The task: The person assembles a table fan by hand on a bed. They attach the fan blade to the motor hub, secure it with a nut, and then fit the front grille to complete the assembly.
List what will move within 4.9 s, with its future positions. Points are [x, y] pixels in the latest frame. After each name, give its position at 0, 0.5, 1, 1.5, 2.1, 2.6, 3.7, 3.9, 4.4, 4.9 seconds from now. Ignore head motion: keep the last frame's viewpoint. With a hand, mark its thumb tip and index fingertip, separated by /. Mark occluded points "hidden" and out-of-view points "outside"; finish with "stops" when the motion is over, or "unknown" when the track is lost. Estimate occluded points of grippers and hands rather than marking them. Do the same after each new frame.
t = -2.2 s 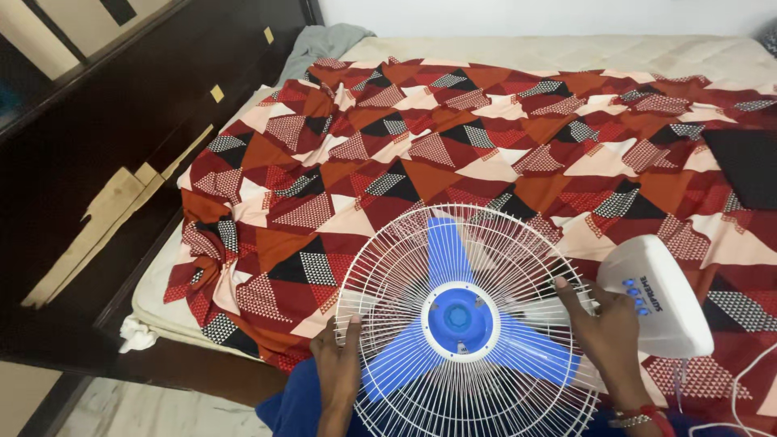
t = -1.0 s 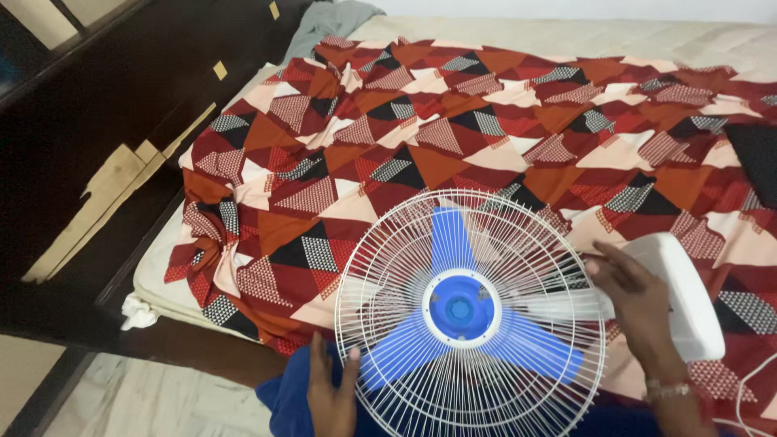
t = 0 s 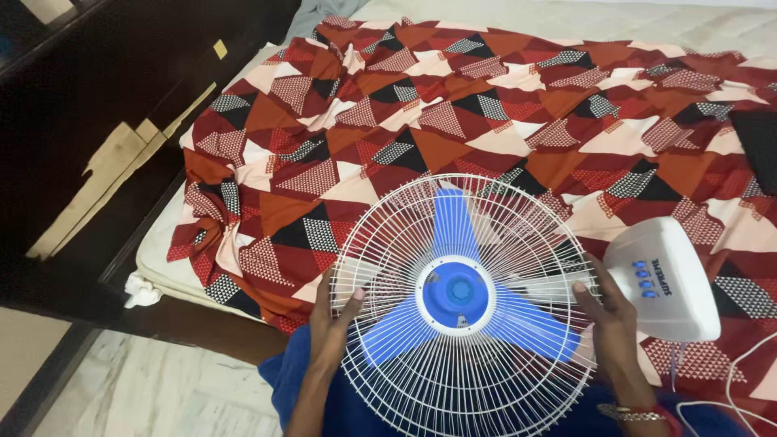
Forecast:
left hand: [360, 293]/[336, 268] [366, 294]/[340, 268] [368, 299]/[340, 274] [364, 298]/[340, 271] [367, 302]/[340, 285] [368, 287]/[346, 265] [366, 289]/[342, 266] [367, 289]/[347, 271] [368, 302]/[347, 293] [371, 295]/[351, 283]
right hand: [573, 282]/[586, 253] [572, 278]/[583, 247] [604, 268]/[607, 245] [595, 294]/[604, 265] [586, 284]/[587, 261] [597, 292]/[598, 270] [593, 289]/[602, 270] [579, 306]/[600, 281] [579, 281]/[585, 258] [593, 286]/[596, 258]

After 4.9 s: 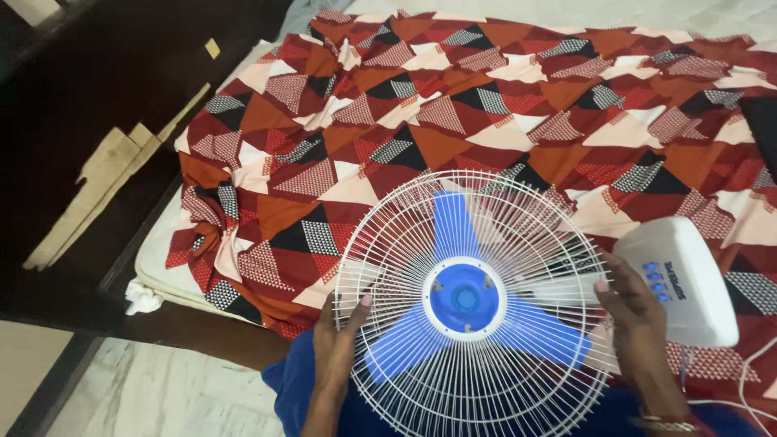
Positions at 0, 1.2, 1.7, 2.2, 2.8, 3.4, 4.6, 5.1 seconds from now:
left hand: [365, 299]/[346, 285] [370, 283]/[322, 270] [440, 198]/[415, 177] [430, 208]/[403, 188] [432, 206]/[397, 191] [429, 195]/[386, 184] [374, 308]/[331, 292] [382, 313]/[353, 296]
right hand: [595, 284]/[598, 254] [596, 287]/[624, 256] [590, 334]/[607, 309] [588, 328]/[612, 308] [573, 313]/[619, 275] [558, 303]/[600, 258] [571, 298]/[599, 260] [574, 304]/[593, 286]

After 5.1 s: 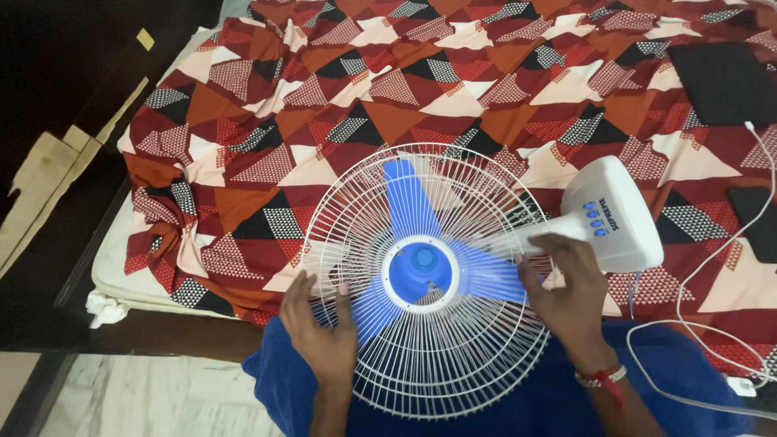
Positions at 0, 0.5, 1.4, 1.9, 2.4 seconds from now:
white wire front fan grille: [420, 274] [424, 307] [431, 266] [442, 270] [438, 270]
left hand: [344, 290]/[314, 277] [359, 307]/[299, 288] [362, 286]/[305, 261] [366, 290]/[327, 267] [406, 283]/[384, 263]
right hand: [519, 259]/[534, 240] [513, 308]/[529, 267] [537, 258]/[559, 216] [502, 272]/[515, 241] [478, 267]/[480, 258]

